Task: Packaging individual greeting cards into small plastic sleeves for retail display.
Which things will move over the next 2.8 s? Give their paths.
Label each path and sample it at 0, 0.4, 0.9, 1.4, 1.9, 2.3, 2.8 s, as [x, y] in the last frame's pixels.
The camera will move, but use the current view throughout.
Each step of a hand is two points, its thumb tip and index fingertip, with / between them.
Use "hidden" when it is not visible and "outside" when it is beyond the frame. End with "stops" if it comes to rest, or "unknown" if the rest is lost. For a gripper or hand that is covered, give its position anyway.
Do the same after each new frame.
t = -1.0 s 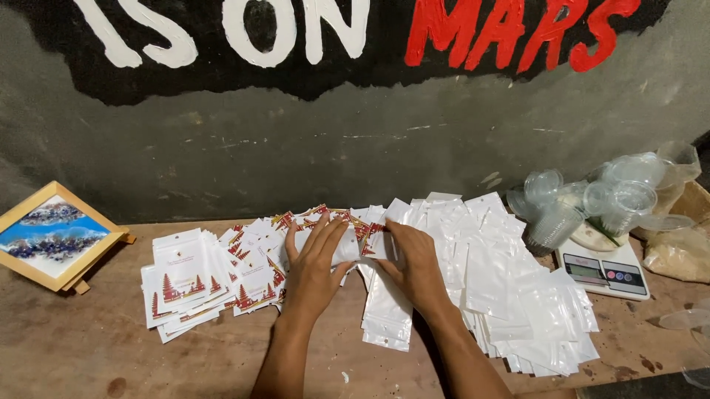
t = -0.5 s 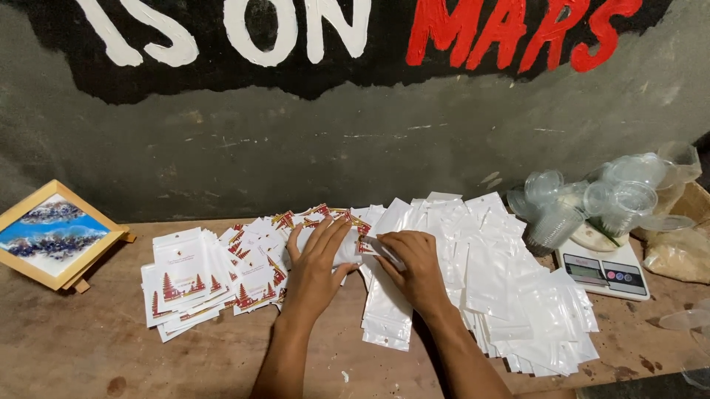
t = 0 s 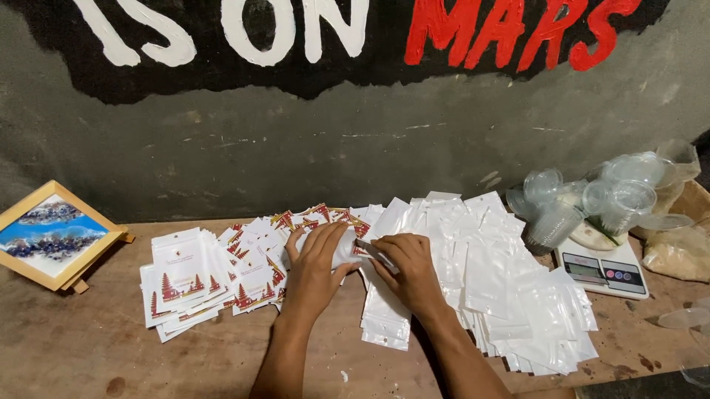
white plastic sleeve: [332, 245] [336, 247] [337, 247] [342, 249] [346, 245] [349, 249] [351, 251]
left hand: [354, 268]/[347, 227] [351, 269]/[354, 230] [353, 271]/[357, 230] [355, 275]/[361, 233] [351, 265]/[352, 221] [363, 272]/[363, 228] [370, 276]/[372, 233]
right hand: [373, 258]/[373, 246] [370, 263]/[367, 246] [368, 264]/[365, 250] [372, 267]/[368, 247] [362, 268]/[375, 232] [381, 249]/[378, 228] [376, 254]/[372, 230]

